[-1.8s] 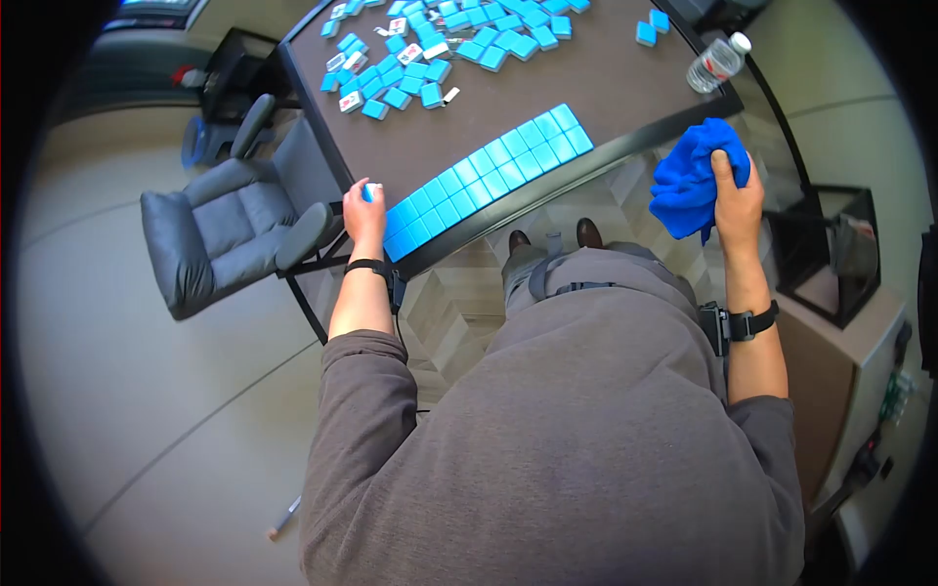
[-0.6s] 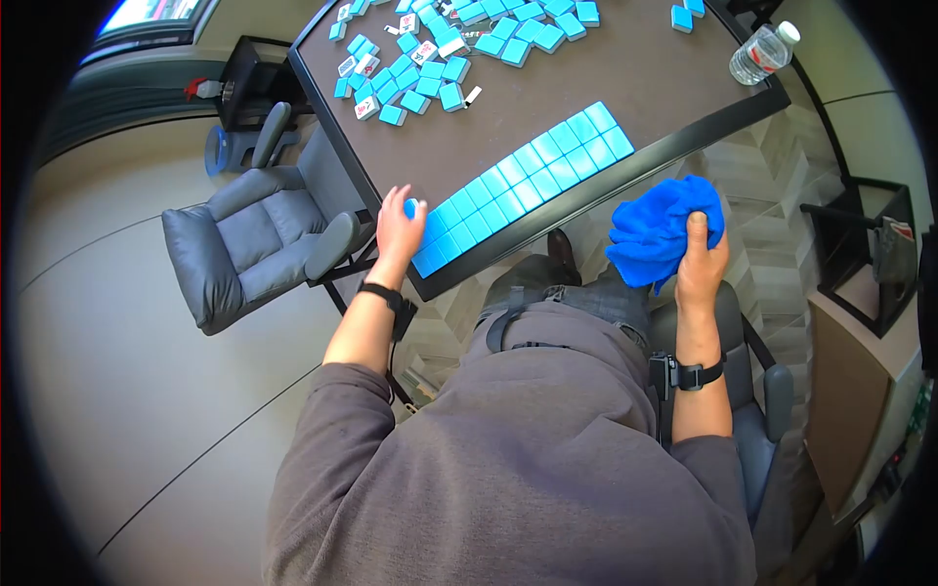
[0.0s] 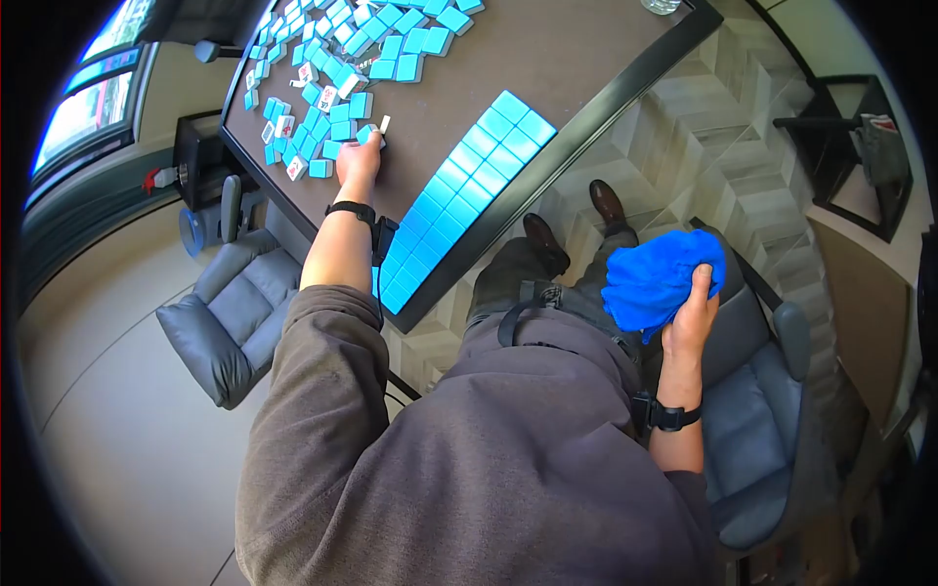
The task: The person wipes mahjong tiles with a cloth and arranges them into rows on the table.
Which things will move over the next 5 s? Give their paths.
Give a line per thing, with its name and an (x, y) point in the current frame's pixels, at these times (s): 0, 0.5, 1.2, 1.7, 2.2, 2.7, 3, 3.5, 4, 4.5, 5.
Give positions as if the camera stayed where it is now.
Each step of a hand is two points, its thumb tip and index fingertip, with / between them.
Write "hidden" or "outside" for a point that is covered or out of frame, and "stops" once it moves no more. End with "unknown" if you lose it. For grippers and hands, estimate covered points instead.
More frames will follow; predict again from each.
blue cloth: (658, 281) (581, 215) (485, 166) (450, 112) (522, 119) (471, 169) (484, 269) (493, 142) (469, 295) (453, 190) (431, 262)
blue-backed mahjong tile with green bamboo face: (368, 135) (395, 246) (425, 350) (494, 357) (384, 256) (476, 290) (414, 312) (442, 365) (419, 315) (456, 352) (463, 321)
left hand: (377, 131)/(357, 150) (370, 241)/(401, 223) (340, 340)/(394, 289) (369, 332)/(463, 253) (318, 267)/(376, 207) (387, 271)/(461, 222) (351, 301)/(406, 279) (363, 345)/(414, 310) (359, 308)/(410, 291) (391, 328)/(430, 325) (394, 305)/(436, 291)
right hand: (707, 267)/(696, 246) (591, 172)/(579, 148) (442, 167)/(462, 118) (414, 110)/(425, 51) (481, 115)/(499, 53) (429, 155)/(415, 97) (448, 262)/(438, 187) (458, 143)/(467, 77) (467, 293)/(442, 239) (432, 190)/(433, 145) (430, 260)/(408, 205)

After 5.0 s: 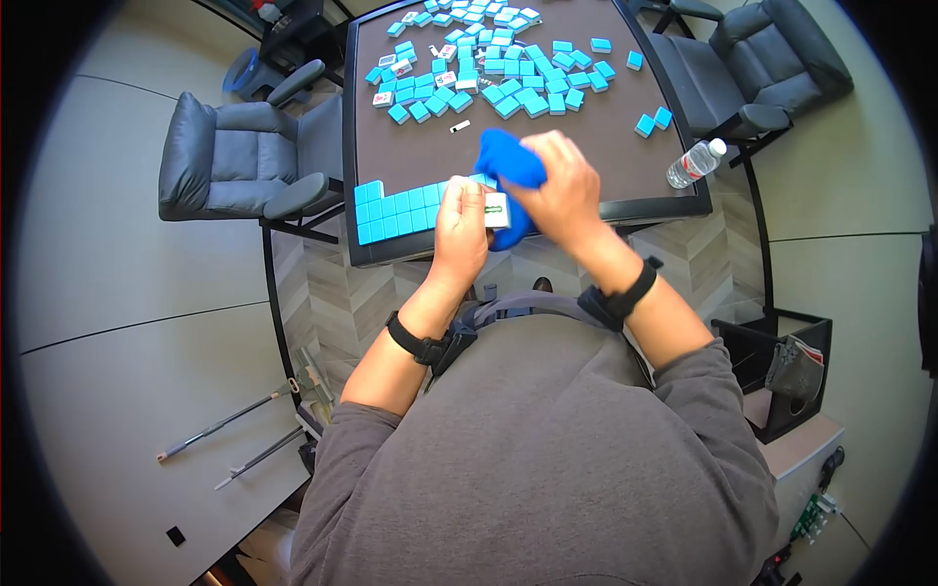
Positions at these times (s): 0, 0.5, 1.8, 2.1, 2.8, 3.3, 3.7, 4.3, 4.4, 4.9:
blue cloth: (507, 176) (551, 177) (514, 198) (566, 155) (516, 198) (539, 149) (563, 152) (554, 180) (521, 199) (563, 169)
blue-backed mahjong tile with green bamboo face: (495, 209) (465, 193) hidden (522, 225) (499, 196) (485, 180) (527, 200) (489, 188) stops
left hand: (472, 181)/(487, 194) (437, 164)/(470, 165) (463, 157)/(489, 162) (491, 173)/(522, 185) (459, 164)/(483, 156) (458, 164)/(474, 155) (490, 167)/(518, 165) (457, 160)/(487, 173) (463, 159)/(492, 166) (453, 155)/(484, 173)
right hand: (506, 176)/(522, 150) (543, 168)/(561, 152) (524, 207)/(534, 180) (564, 158)/(580, 140) (521, 213)/(528, 183) (540, 160)/(555, 133) (559, 146)/(575, 127) (554, 183)/(556, 135) (534, 210)/(514, 169) (572, 159)/(568, 124)

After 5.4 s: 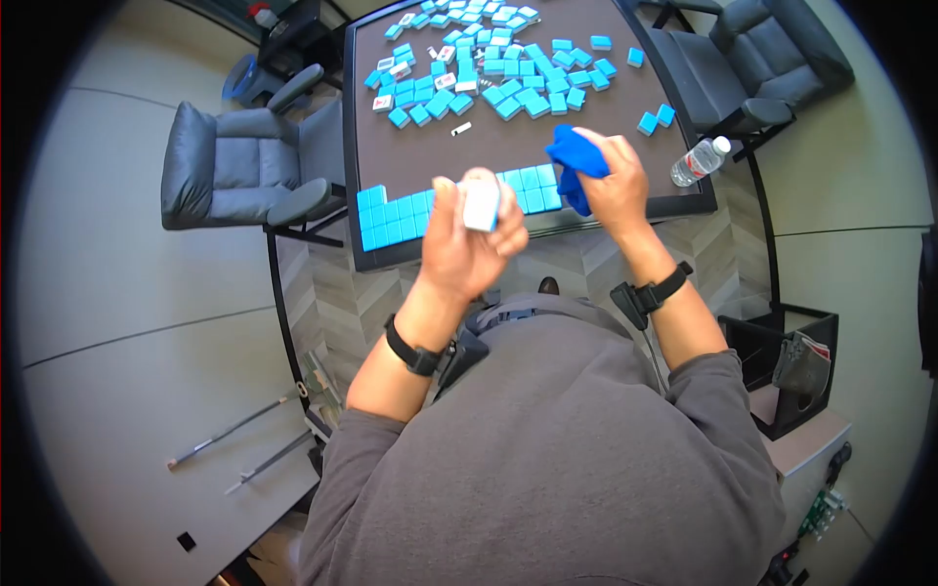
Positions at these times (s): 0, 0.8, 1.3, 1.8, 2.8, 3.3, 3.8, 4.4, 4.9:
blue cloth: (575, 164) (581, 181) (533, 183) (504, 205) (508, 202) (554, 165) (547, 160) (571, 162) (553, 156)
blue-backed mahjong tile with green bamboo face: (482, 205) (484, 195) (513, 207) hidden hidden (466, 195) (497, 212) (471, 212) (481, 192)
left hand: (434, 174)/(486, 190) (457, 169)/(497, 170) (484, 181)/(509, 184) (453, 179)/(487, 172) (447, 173)/(484, 167) (439, 172)/(479, 173) (472, 179)/(509, 172) (445, 183)/(479, 179) (452, 172)/(479, 176)
right hand: (581, 159)/(579, 131) (590, 143)/(588, 132) (533, 168)/(530, 140) (519, 213)/(505, 183) (523, 210)/(511, 174) (556, 147)/(565, 125) (554, 159)/(556, 136) (619, 126)/(593, 124) (572, 141)/(570, 122)

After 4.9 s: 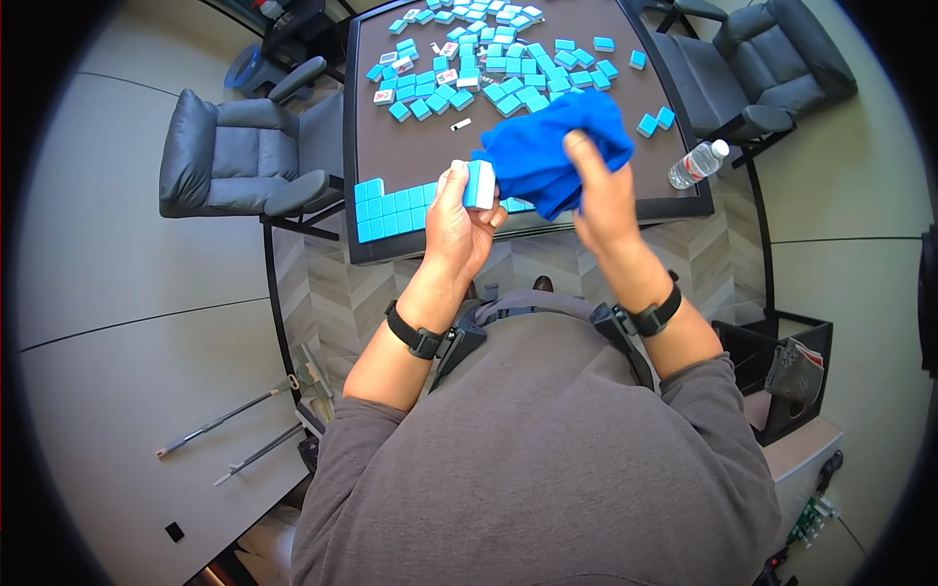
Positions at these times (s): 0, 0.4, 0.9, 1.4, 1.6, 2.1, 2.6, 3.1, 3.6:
blue cloth: (551, 151) (540, 155) (543, 168) (564, 186) (571, 186) (541, 166) (553, 159) (556, 154) (601, 206)
blue-backed mahjong tile with green bamboo face: (478, 185) (516, 226) (481, 200) (466, 197) (476, 194) (480, 187) (475, 185) (554, 239) (399, 206)
left hand: (450, 163)/(477, 169) (501, 188)/(514, 195) (457, 173)/(480, 175) (435, 174)/(470, 180) (447, 175)/(480, 177) (447, 171)/(493, 168) (437, 165)/(479, 171) (533, 201)/(565, 213) (403, 193)/(399, 196)
right hand: (571, 136)/(569, 117) (547, 142)/(562, 128) (541, 170)/(554, 145) (595, 153)/(579, 156) (602, 150)/(585, 150) (535, 174)/(553, 144) (559, 131)/(568, 123) (570, 127)/(584, 123) (629, 178)/(630, 168)

